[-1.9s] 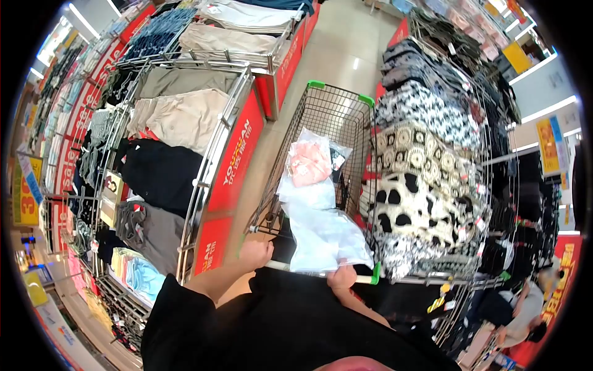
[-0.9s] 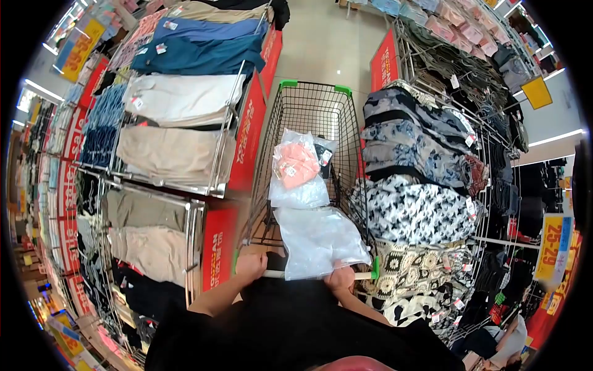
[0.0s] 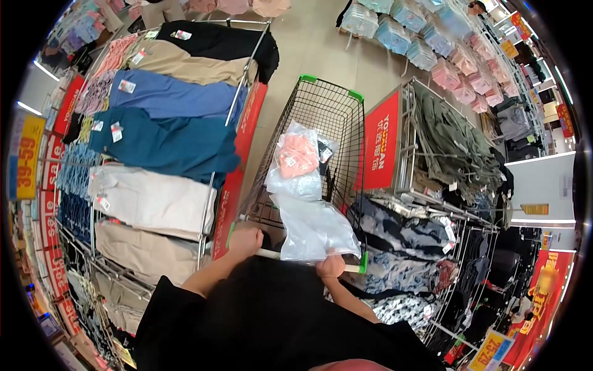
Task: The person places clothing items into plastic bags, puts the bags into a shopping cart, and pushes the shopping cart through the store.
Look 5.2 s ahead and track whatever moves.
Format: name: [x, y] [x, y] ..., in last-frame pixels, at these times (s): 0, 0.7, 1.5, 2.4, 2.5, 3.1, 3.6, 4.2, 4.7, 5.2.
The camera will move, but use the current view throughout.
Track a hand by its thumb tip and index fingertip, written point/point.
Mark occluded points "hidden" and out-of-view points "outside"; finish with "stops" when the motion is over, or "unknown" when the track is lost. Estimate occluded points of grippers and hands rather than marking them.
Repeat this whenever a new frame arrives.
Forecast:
wire shopping cart with green corners: [310, 167] [331, 72] [316, 17] outside outside outside outside outside outside outside
white translucent plastic bags: [313, 229] [341, 118] [339, 42] [325, 6] [324, 3] outside outside outside outside outside
left hand: [260, 232]/[254, 238] [293, 119]/[287, 129] [312, 43]/[309, 50] [324, 12]/[326, 18] [324, 10]/[326, 16] [344, 6]/[347, 9] [355, 7]/[357, 10] [349, 7]/[353, 10] [328, 4]/[332, 7] outside/[311, 1]
right hand: [323, 254]/[327, 253] [354, 135]/[357, 134] [354, 47]/[355, 48] [341, 6]/[341, 5] [339, 2]/[338, 2] outside outside outside outside outside

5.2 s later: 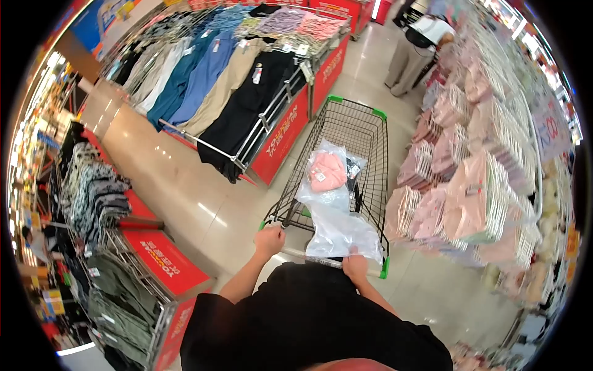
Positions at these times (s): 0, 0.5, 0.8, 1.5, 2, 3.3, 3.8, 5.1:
wire shopping cart with green corners: [337, 178] [329, 187] [328, 208] [338, 247] [339, 256] [212, 258] [166, 220] [110, 150]
white translucent plastic bags: [343, 233] [357, 238] [360, 251] [376, 277] [378, 282] [267, 271] [206, 230] [123, 156]
left hand: [281, 230]/[278, 234] [296, 254]/[293, 259] [304, 277]/[302, 282] [335, 319]/[334, 322] [346, 330]/[345, 333] [253, 324]/[258, 326] [192, 283]/[197, 287] [110, 188]/[112, 195]
right hand: [347, 256]/[352, 252] [364, 260]/[365, 254] [372, 269]/[372, 262] [391, 287]/[391, 281] [393, 292]/[392, 288] [287, 277]/[287, 272] [220, 237]/[221, 231] [125, 158]/[128, 155]

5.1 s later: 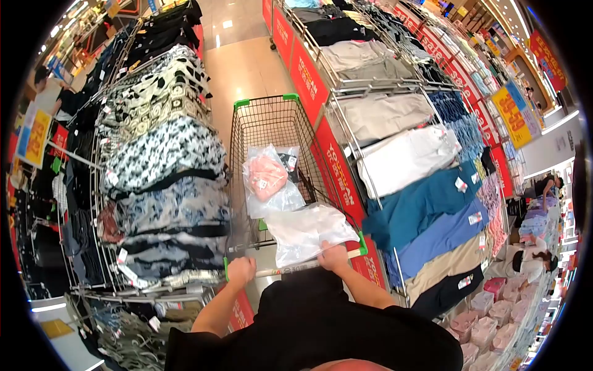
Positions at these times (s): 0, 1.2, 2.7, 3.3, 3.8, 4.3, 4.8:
wire shopping cart with green corners: [280, 181] [251, 76] [237, 17] [240, 7] [242, 4] stops
white translucent plastic bags: [309, 232] [257, 65] outside outside outside outside outside
left hand: [251, 259]/[246, 266] [212, 64]/[208, 72] outside/[208, 0] outside outside outside outside
right hand: [319, 252]/[324, 248] [259, 60]/[264, 59] outside outside outside outside outside

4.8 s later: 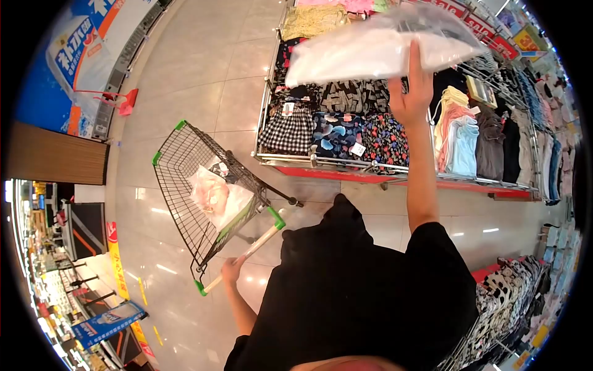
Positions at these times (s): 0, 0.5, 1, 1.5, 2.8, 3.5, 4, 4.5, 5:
wire shopping cart with green corners: [215, 199] [218, 193] [203, 176] stops
white translucent plastic bags: [380, 48] [382, 100] [377, 101] [367, 95] [368, 101] [368, 101] [368, 101] [368, 90] [365, 79]
left hand: [244, 258]/[238, 261] [244, 224]/[238, 228] [310, 126]/[307, 126] [343, 136]/[346, 128] [262, 122]/[263, 124] [263, 125]/[264, 127] [283, 107]/[276, 100] [285, 123]/[276, 111] [287, 116]/[283, 114]
right hand: [389, 72]/[410, 46] [379, 143]/[386, 138] [385, 125]/[380, 125] [374, 114]/[361, 114] [332, 163]/[339, 165] [335, 166]/[342, 168] [341, 164]/[344, 165] [369, 141]/[373, 138] [342, 142]/[341, 143]

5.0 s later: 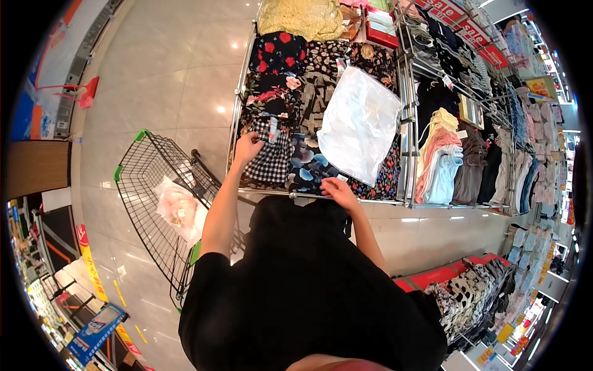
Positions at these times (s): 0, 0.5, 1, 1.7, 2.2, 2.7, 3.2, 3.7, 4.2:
black and white checkered pants: [268, 154] [295, 148] [308, 145] [364, 167] [407, 145] [347, 133] [378, 145] [342, 147] [325, 166]
left hand: [262, 142]/[257, 137] [280, 140]/[282, 130] [296, 123]/[300, 110] [331, 110]/[345, 79] unknown
right hand: [325, 183]/[322, 181] [302, 172]/[304, 145] [314, 148]/[321, 107] [440, 102]/[409, 86] [343, 124]/[328, 106] unknown

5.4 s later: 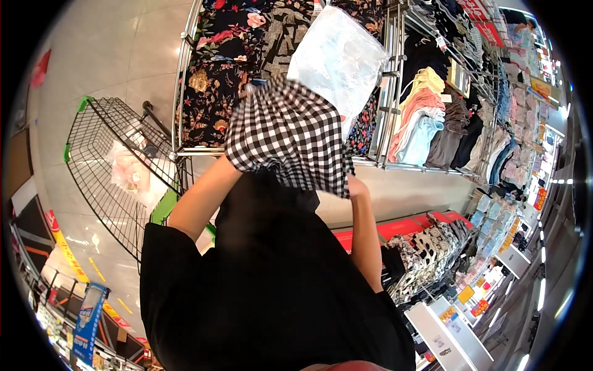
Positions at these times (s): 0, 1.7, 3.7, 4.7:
black and white checkered pants: [289, 135] [317, 167] [306, 159] [319, 162]
left hand: [283, 127]/[288, 115] [323, 157]/[337, 148] [303, 160]/[308, 147] [275, 192]/[290, 170]

